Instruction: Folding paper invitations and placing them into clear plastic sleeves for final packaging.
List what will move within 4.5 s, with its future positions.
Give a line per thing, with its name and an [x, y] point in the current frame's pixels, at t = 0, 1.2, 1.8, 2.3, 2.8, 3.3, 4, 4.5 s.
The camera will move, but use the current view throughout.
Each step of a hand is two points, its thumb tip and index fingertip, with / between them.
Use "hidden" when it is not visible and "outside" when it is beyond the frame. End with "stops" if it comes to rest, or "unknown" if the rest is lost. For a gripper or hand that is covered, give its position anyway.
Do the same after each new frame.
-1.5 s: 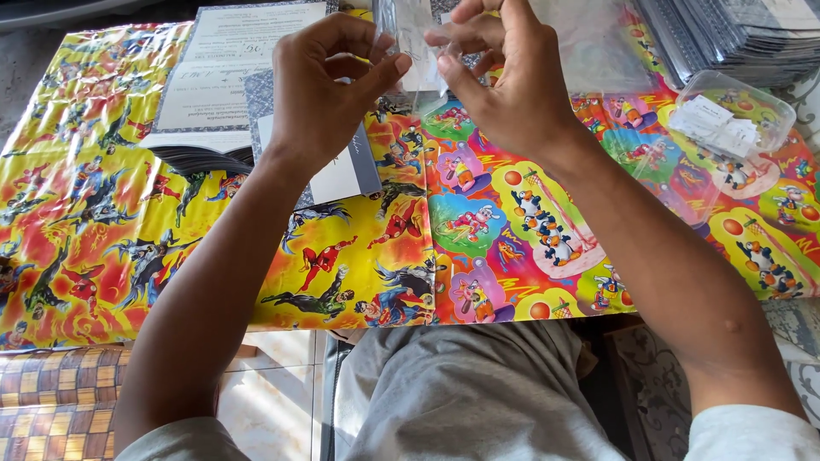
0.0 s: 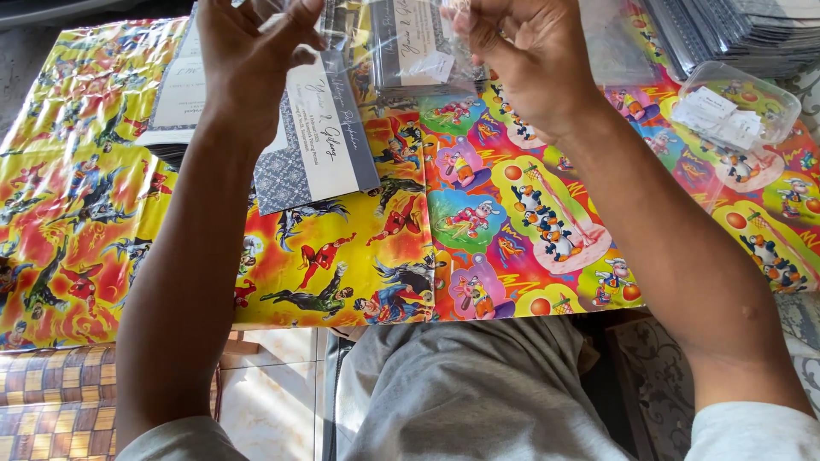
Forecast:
clear plastic sleeve: [388, 38] [386, 51] [385, 59] [376, 34] [357, 45] [353, 59] [351, 60] [360, 60]
left hand: [321, 3]/outside [335, 8]/outside [327, 3]/outside [294, 9]/outside [279, 24]/outside [268, 18]/outside [269, 29]/outside [278, 8]/[266, 7]
right hand: [455, 21]/[454, 15] [457, 32]/[467, 32] [468, 46]/[462, 28] [475, 25]/[480, 6] [454, 50]/[443, 40] [464, 51]/[457, 55] [443, 71]/[449, 47] [456, 81]/[451, 52]

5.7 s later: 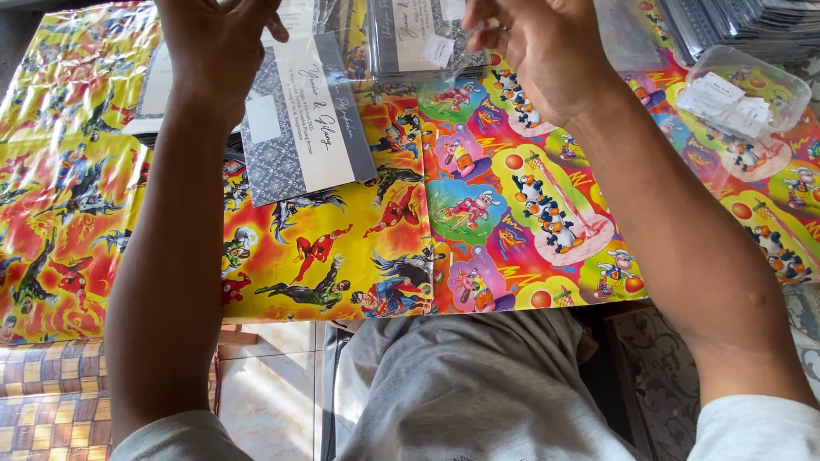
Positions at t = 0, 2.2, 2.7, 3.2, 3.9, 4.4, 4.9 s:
clear plastic sleeve: [369, 36] [373, 43] [395, 76] [340, 97] [170, 94] [66, 137] [77, 121]
clear plastic sleeve: hidden hidden hidden hidden [576, 28] [568, 40] [554, 60]
left hand: outside outside [389, 49]/[364, 7] [348, 46]/outside [147, 58]/[121, 42] [158, 93]/[164, 72] [434, 81]/outside
right hand: outside [468, 16]/[466, 17] [440, 52]/[432, 51] [574, 77]/[578, 23] [596, 34]/[595, 28] unknown

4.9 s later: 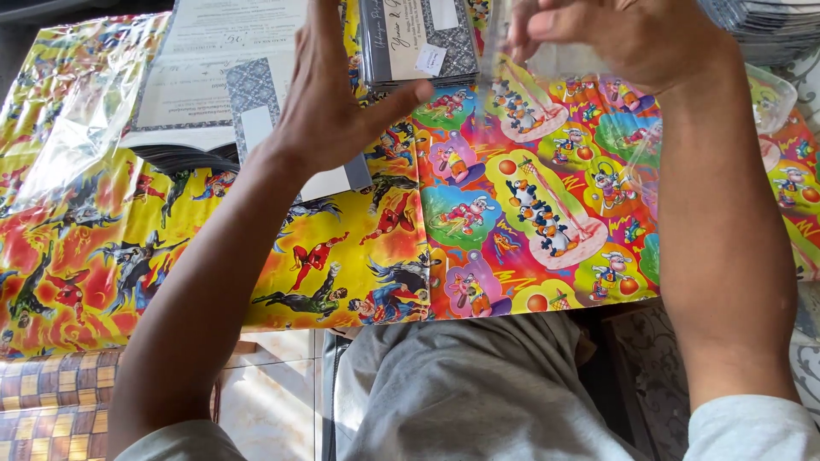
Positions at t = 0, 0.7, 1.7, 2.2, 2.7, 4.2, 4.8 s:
clear plastic sleeve: [545, 64] [442, 77] [438, 61] [442, 38] [481, 23] [484, 26] [456, 14]
left hand: [427, 86]/outside [414, 86]/[381, 20] [375, 61]/[326, 27] [379, 60]/outside [407, 77]/[374, 7] [402, 84]/[391, 28] [359, 24]/[364, 59]
right hand: [521, 38]/[508, 41] [498, 38]/[503, 29] [513, 17]/[501, 9] outside/[515, 6] outside outside outside

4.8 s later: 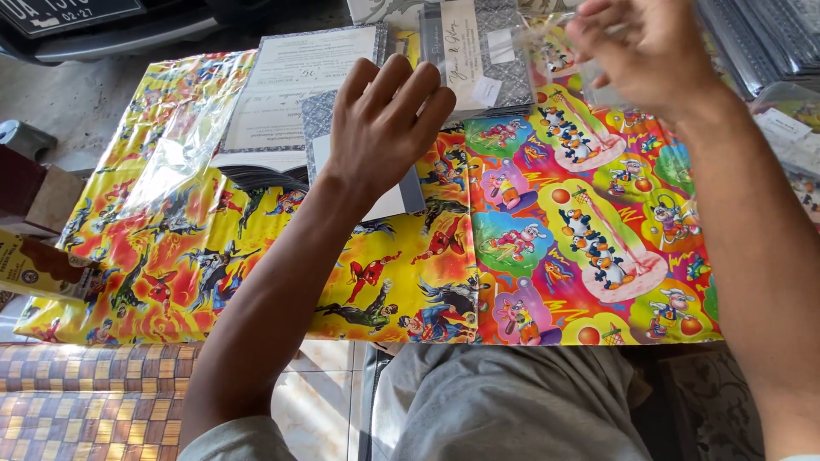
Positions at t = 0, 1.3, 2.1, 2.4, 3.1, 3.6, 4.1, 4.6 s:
clear plastic sleeve: [519, 58] [468, 127] [443, 94] [398, 86] [375, 114] [386, 125] [432, 120] [448, 136]
folded blue and white invitation card: [359, 151] [359, 151] [359, 151] [359, 151] [510, 78] [605, 154] [551, 192] [570, 203]
left hand: [431, 70]/[433, 100] [447, 73]/[443, 81] [391, 48]/[393, 49] [377, 32]/[358, 40] [380, 55]/[376, 55] [423, 70]/[421, 77] [454, 84]/[441, 51] [474, 113]/[453, 82]
right hand: [571, 30]/[581, 19] [532, 36]/[524, 49] [508, 89]/[499, 90] [465, 144]/[442, 135] [569, 49]/[591, 18] [582, 16]/[560, 40] [481, 102]/[488, 106] [473, 126]/[482, 135]

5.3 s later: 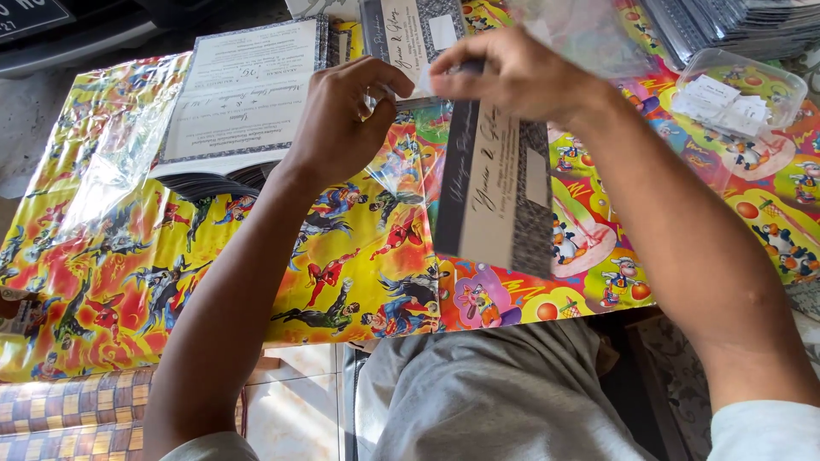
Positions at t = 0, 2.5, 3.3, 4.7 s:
clear plastic sleeve: [391, 134] [361, 126] [355, 139] [354, 156]
folded blue and white invitation card: [497, 166] [484, 61] [465, 81] [462, 70]
left hand: [386, 98]/[410, 93] [374, 84]/[380, 67] [399, 84]/[352, 113] [387, 74]/[369, 101]
right hand: [441, 85]/[434, 77] outside [495, 11]/outside outside

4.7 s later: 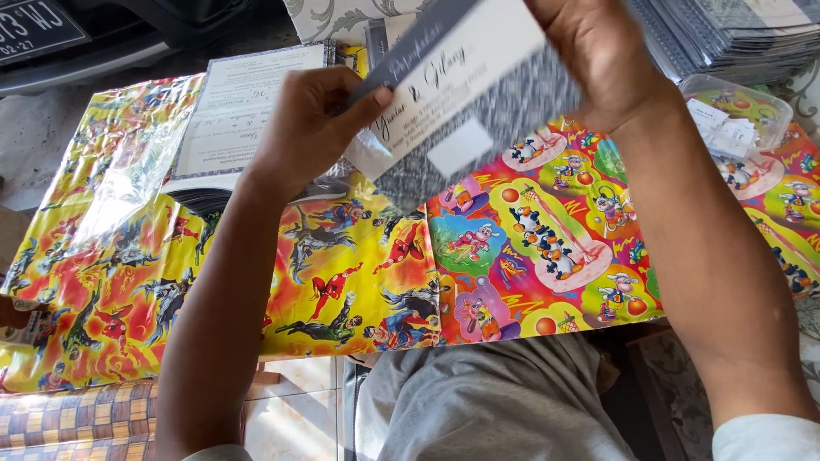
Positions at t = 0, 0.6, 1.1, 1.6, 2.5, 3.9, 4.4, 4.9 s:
clear plastic sleeve: [359, 173] [374, 173] [384, 174] [387, 168] [403, 112] [358, 188] stops
folded blue and white invitation card: [461, 96] [390, 58] [404, 50] [403, 56] [407, 93] [358, 186] stops
left hand: [392, 97]/[374, 122] [329, 45]/[346, 71] [339, 51]/[361, 63] [350, 58]/[358, 75] [350, 59]/[370, 71] [353, 64]/[358, 77] [349, 43]/[358, 81] [365, 65]/[353, 79]
right hand: [533, 5]/[476, 27] [449, 102]/[445, 100] [455, 82]/[457, 90] [486, 38]/[463, 74] [513, 8]/[469, 65] [438, 136]/[436, 110] [440, 131]/[424, 111] [442, 104]/[439, 92]

